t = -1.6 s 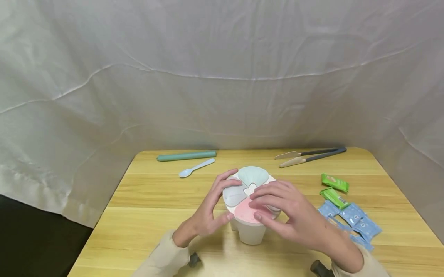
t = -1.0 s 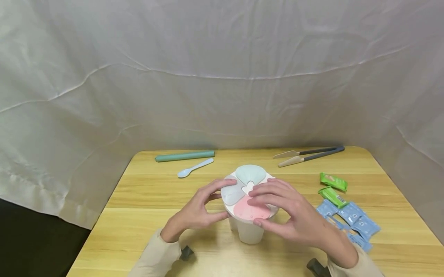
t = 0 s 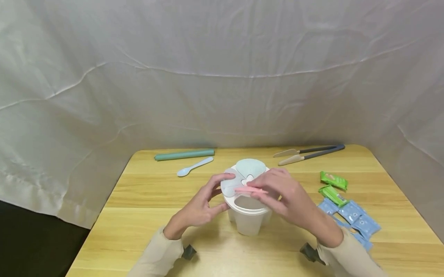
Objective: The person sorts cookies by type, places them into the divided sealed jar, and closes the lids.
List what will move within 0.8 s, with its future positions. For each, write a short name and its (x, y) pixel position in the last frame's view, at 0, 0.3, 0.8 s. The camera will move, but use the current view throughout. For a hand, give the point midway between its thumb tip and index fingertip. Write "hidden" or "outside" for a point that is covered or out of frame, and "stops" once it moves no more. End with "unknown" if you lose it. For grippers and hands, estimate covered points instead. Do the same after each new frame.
right hand: (252, 192) (254, 170) (261, 174)

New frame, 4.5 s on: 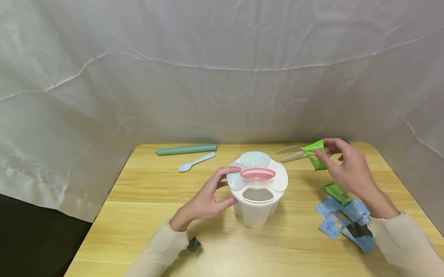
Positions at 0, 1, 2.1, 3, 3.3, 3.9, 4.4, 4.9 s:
green cookie packet: (316, 155) (299, 166) (264, 186) hidden hidden hidden hidden hidden
right hand: (319, 149) (308, 164) (271, 184) (300, 166) (315, 159) (327, 175) (335, 187) (334, 186)

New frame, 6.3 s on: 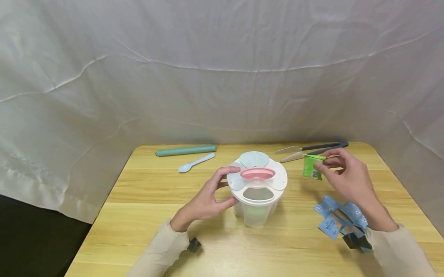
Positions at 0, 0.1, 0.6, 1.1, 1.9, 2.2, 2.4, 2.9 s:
green cookie packet: (314, 167) (312, 168) (308, 170) (299, 170) (264, 183) (257, 189) (257, 191) hidden
right hand: (321, 161) (320, 162) (315, 164) (312, 166) (273, 181) (264, 186) (264, 189) (270, 175)

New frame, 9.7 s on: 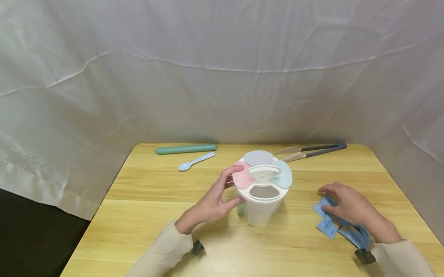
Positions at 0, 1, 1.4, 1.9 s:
blue cookie packet: (323, 206) (316, 181) (315, 171) (299, 171)
right hand: (320, 201) (314, 176) (314, 168) (299, 166)

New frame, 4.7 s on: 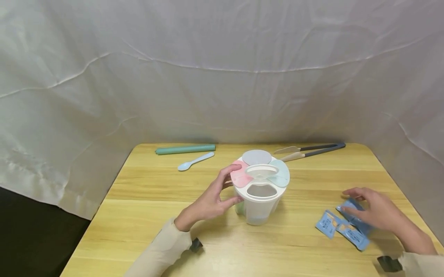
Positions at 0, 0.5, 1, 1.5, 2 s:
blue cookie packet: (350, 209) (349, 207) (341, 195) (331, 173) (315, 166)
right hand: (343, 201) (346, 202) (342, 189) (338, 165) (328, 158)

